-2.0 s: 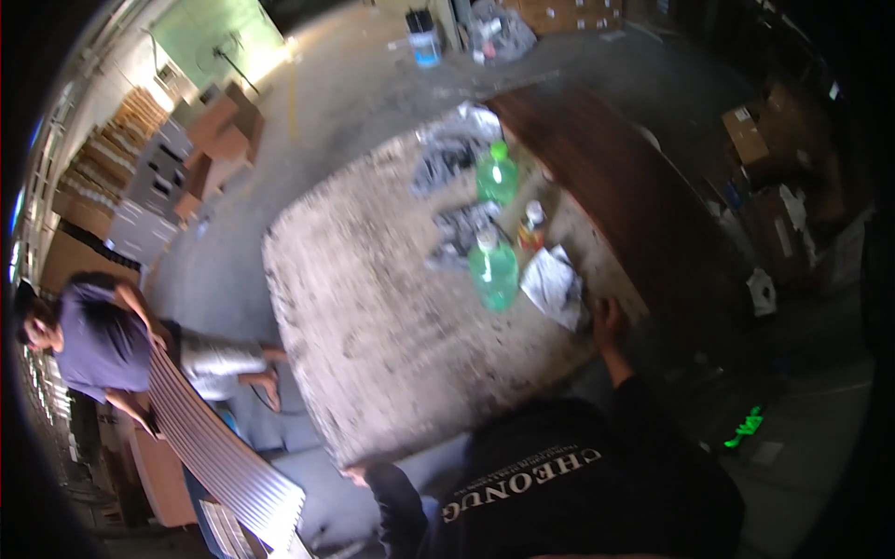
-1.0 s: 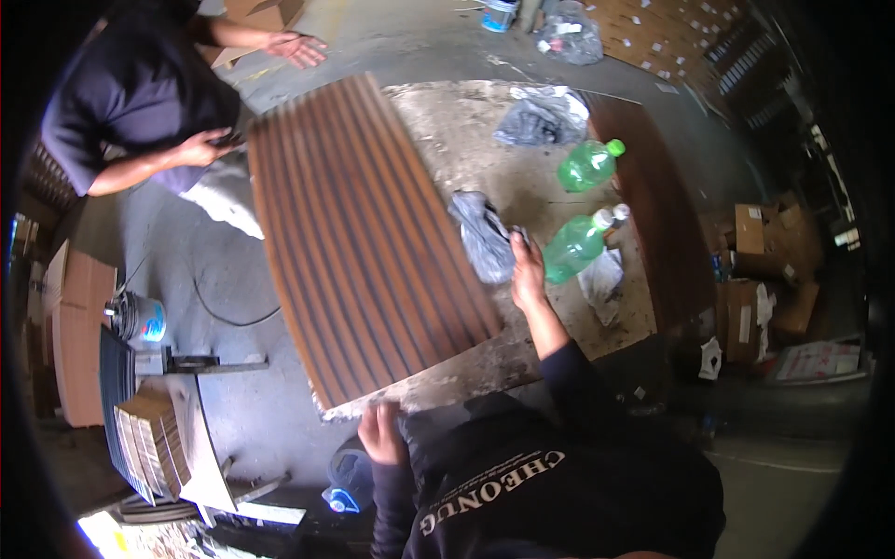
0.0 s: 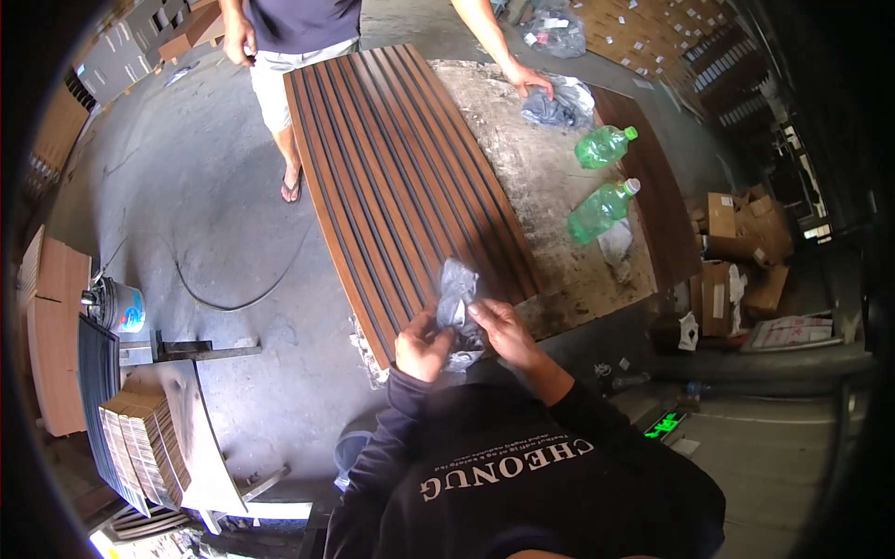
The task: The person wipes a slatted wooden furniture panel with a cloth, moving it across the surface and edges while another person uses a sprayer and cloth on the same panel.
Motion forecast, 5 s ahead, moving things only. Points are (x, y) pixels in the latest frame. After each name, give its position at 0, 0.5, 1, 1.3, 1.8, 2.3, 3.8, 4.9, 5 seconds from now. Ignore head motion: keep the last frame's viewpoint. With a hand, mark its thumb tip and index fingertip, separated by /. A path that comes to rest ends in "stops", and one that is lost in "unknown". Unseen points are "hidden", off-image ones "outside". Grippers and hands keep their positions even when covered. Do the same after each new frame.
grey wiping cloth: (457, 310) (446, 321) (424, 301) (427, 284) (460, 283) (449, 258) (462, 297) (442, 290) (440, 287)
left hand: (451, 332)/(440, 302) (404, 321)/(418, 307) (409, 318)/(405, 292) (460, 327)/(441, 304) (475, 309)/(466, 288) (342, 296)/(312, 280) (456, 319)/(422, 297) (439, 297)/(408, 277) (449, 285)/(412, 267)
right hand: (471, 306)/(461, 317) (480, 298)/(462, 297) (446, 331)/(450, 276) (466, 306)/(441, 276) (467, 297)/(451, 267) (504, 212)/(511, 187) (473, 175)/(485, 148) (453, 175)/(465, 153) (461, 173)/(472, 152)

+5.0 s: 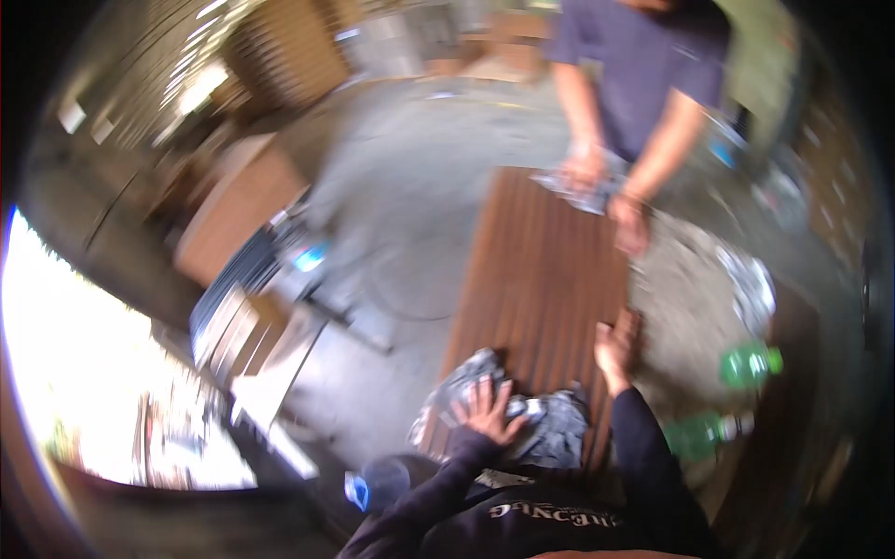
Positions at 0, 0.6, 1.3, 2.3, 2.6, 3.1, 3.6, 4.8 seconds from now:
grey wiping cloth: (509, 415) (516, 391) (525, 392) (498, 394) (489, 401) (503, 423) (559, 347) (565, 357)
left hand: (523, 418)/(505, 385) (531, 390)/(510, 355) (523, 402)/(517, 370) (520, 359)/(493, 335) (486, 388)/(463, 367) (506, 419)/(496, 389) (570, 338)/(571, 305) (572, 349)/(570, 314)
right hand: (602, 327)/(624, 310) (608, 340)/(633, 322) (580, 412)/(607, 396) (551, 447)/(562, 446) (595, 373)/(611, 356) (600, 361)/(613, 334) (599, 359)/(610, 332) (604, 350)/(619, 326)

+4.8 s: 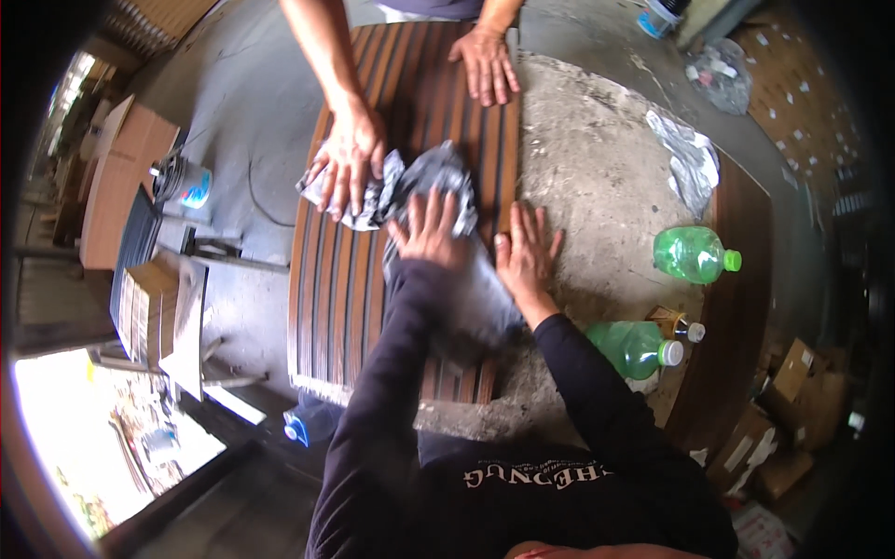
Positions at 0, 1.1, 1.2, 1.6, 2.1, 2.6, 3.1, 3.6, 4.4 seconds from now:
grey wiping cloth: (450, 249) (473, 346) (440, 353) (482, 364) (432, 332) (408, 338) (401, 336) (429, 242) (407, 337)
left hand: (458, 238)/(450, 195) (476, 367)/(477, 333) (418, 361)/(414, 329) (497, 376)/(490, 339) (455, 353)/(443, 315) (402, 350)/(391, 311) (394, 363)/(391, 320) (414, 244)/(414, 215) (404, 358)/(396, 319)
right hand: (500, 236)/(518, 205) (509, 225)/(532, 193) (506, 226)/(529, 195) (510, 224)/(529, 195) (503, 229)/(524, 198) (501, 241)/(524, 208) (500, 241)/(525, 209) (508, 238)/(528, 208) (497, 241)/(521, 210)

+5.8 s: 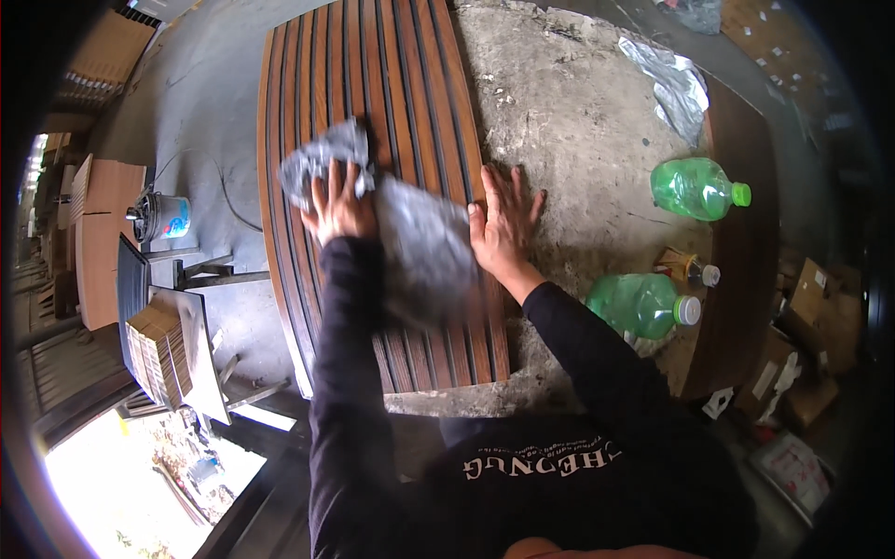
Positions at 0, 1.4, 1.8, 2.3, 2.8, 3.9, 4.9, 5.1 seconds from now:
grey wiping cloth: (389, 224) (419, 161) (415, 146) (402, 136) (408, 81) (360, 249) (357, 290) (354, 294)
left hand: (362, 196)/(352, 162) (408, 122)/(397, 88) (405, 149)/(399, 113) (399, 109)/(394, 80) (406, 72)/(400, 47) (352, 223)/(336, 194) (369, 307)/(357, 271) (372, 314)/(359, 275)
right hand: (475, 208)/(488, 168) (486, 218)/(498, 177) (485, 206)/(498, 169) (481, 221)/(493, 180) (489, 208)/(500, 174) (503, 188)/(516, 158) (529, 144)/(545, 133) (498, 128)/(527, 120)

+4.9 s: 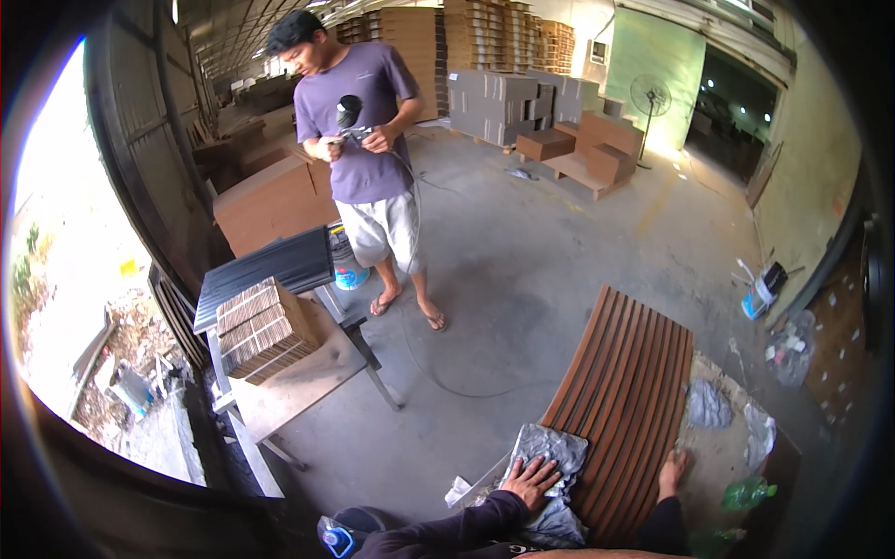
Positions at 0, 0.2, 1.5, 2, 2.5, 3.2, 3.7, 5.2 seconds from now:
grey wiping cloth: (548, 484) (543, 484) (625, 360) (572, 479) (610, 410) (555, 493) (594, 421) (625, 357)
left hand: (546, 498)/(561, 473) (543, 503)/(559, 476) (638, 338)/(637, 315) (567, 495)/(584, 475) (626, 390)/(631, 360) (548, 514)/(569, 481) (611, 409)/(614, 374) (639, 333)/(630, 309)
right hand: (673, 454)/(682, 450) (665, 437)/(678, 439) (656, 447)/(671, 443) (659, 444)/(674, 439) (655, 456)/(671, 448) (658, 448)/(673, 442) (655, 453)/(671, 445) (653, 459)/(669, 451)

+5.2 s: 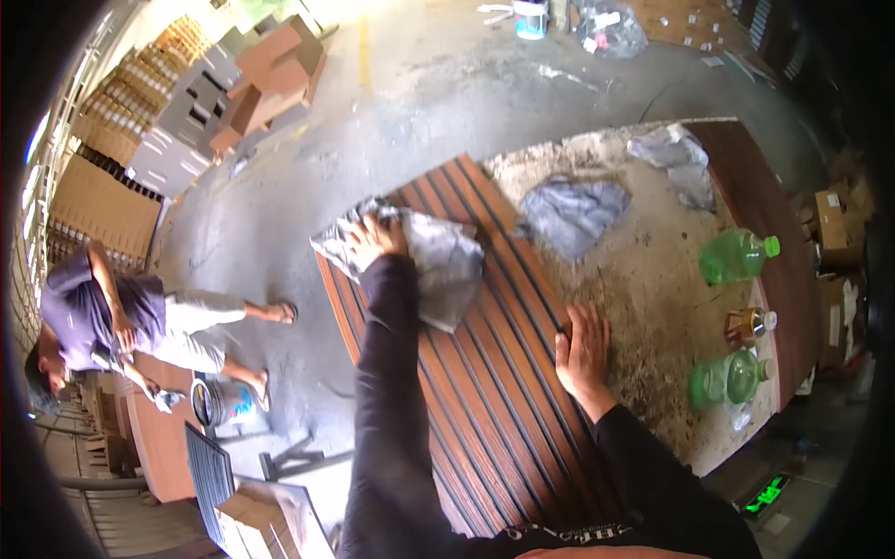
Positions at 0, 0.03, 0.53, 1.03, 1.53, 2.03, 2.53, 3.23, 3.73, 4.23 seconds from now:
grey wiping cloth: (414, 256) (414, 256) (472, 425) (412, 335) (378, 262) (454, 463) (379, 302) (412, 422) (403, 364) (376, 260)
left hand: (397, 220)/(362, 212) (396, 217)/(367, 210) (473, 445)/(466, 423) (393, 325)/(383, 314) (370, 267)/(364, 253) (463, 473)/(445, 454) (359, 270)/(335, 249) (425, 445)/(417, 420) (384, 343)/(368, 315) (359, 246)/(349, 227)
right hand: (560, 335)/(570, 307) (565, 335)/(575, 307) (557, 317)/(569, 292) (549, 331)/(560, 302) (551, 324)/(561, 300) (546, 327)/(557, 300) (564, 332)/(572, 303) (551, 317)/(563, 292) (564, 325)/(573, 297) (573, 323)/(579, 298)

